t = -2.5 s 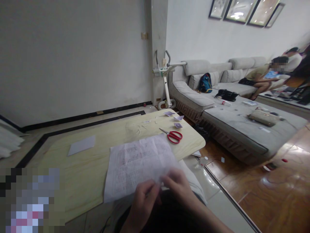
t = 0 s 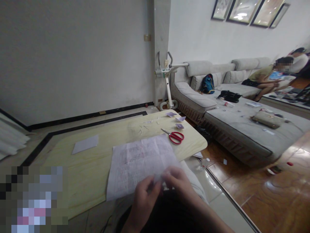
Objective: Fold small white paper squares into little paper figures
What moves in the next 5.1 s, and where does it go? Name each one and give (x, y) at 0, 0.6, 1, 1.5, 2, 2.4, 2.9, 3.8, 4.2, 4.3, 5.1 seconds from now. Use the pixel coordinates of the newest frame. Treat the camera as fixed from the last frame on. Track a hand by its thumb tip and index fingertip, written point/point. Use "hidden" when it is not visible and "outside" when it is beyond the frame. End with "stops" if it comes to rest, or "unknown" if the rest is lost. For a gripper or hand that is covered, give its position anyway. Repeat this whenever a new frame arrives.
small folded white paper: (162, 183) (161, 184) (161, 184) (160, 185) (157, 176) (158, 174) (160, 178) (162, 177) (160, 175) (161, 175) (161, 180)
left hand: (161, 179)/(161, 189) (166, 183)/(164, 195) (167, 182)/(163, 196) (167, 185)/(166, 195) (157, 175)/(157, 186) (155, 178)/(155, 173) (161, 181)/(162, 175) (160, 180)/(162, 176) (155, 180)/(156, 169) (156, 181)/(157, 170) (156, 183)/(157, 175)
right hand: (161, 174)/(165, 181) (161, 177)/(162, 183) (161, 178)/(163, 183) (160, 181)/(162, 184) (161, 179)/(161, 175) (163, 171)/(165, 177) (162, 178)/(164, 178) (164, 176)/(165, 176) (165, 179)/(164, 173) (165, 179)/(166, 175) (165, 180)/(168, 182)

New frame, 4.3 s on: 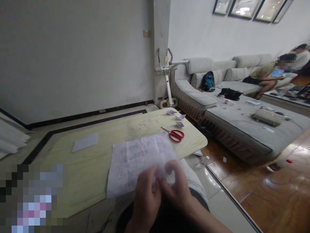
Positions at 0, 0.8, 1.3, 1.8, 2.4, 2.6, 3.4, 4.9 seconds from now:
left hand: (155, 179)/(157, 168) (155, 181)/(157, 173) (152, 176)/(155, 172) (153, 174)/(157, 172) (155, 176)/(155, 168) (155, 174)/(153, 168) (155, 178)/(155, 174) (155, 179)/(160, 175)
right hand: (164, 177)/(165, 173) (165, 178)/(168, 180) (163, 178)/(162, 176) (164, 177)/(160, 174) (163, 177)/(163, 169) (164, 178)/(162, 170) (165, 178)/(163, 176) (162, 177)/(161, 173)

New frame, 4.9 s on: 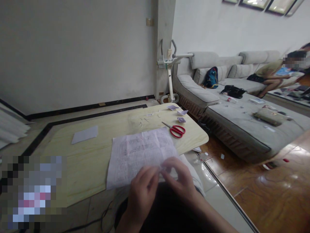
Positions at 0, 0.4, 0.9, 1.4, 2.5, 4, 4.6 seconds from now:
small folded white paper: (160, 169) (162, 174) (160, 173) (160, 175) (156, 176) (158, 167) (161, 175)
left hand: (156, 173)/(161, 170) (158, 173)/(163, 176) (156, 170)/(158, 183) (157, 172)/(156, 186) (161, 174)/(162, 183) (153, 167)/(155, 167) (159, 171)/(161, 176)
right hand: (163, 171)/(161, 168) (163, 172)/(164, 175) (160, 169)/(163, 173) (160, 168)/(164, 175) (161, 171)/(162, 176) (160, 168)/(159, 165) (159, 168)/(163, 175)

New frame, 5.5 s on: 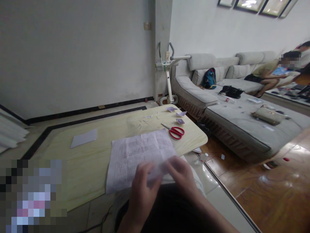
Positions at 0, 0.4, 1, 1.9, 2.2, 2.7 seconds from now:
left hand: (158, 173)/(156, 166) (156, 172)/(159, 169) (162, 173)/(164, 177) (156, 171)/(157, 180) (157, 171)/(160, 178) (158, 174)/(156, 167)
right hand: (164, 163)/(166, 170) (163, 169)/(161, 170) (161, 169)/(163, 174) (159, 174)/(160, 167) (159, 175)/(159, 172) (163, 178)/(160, 166)

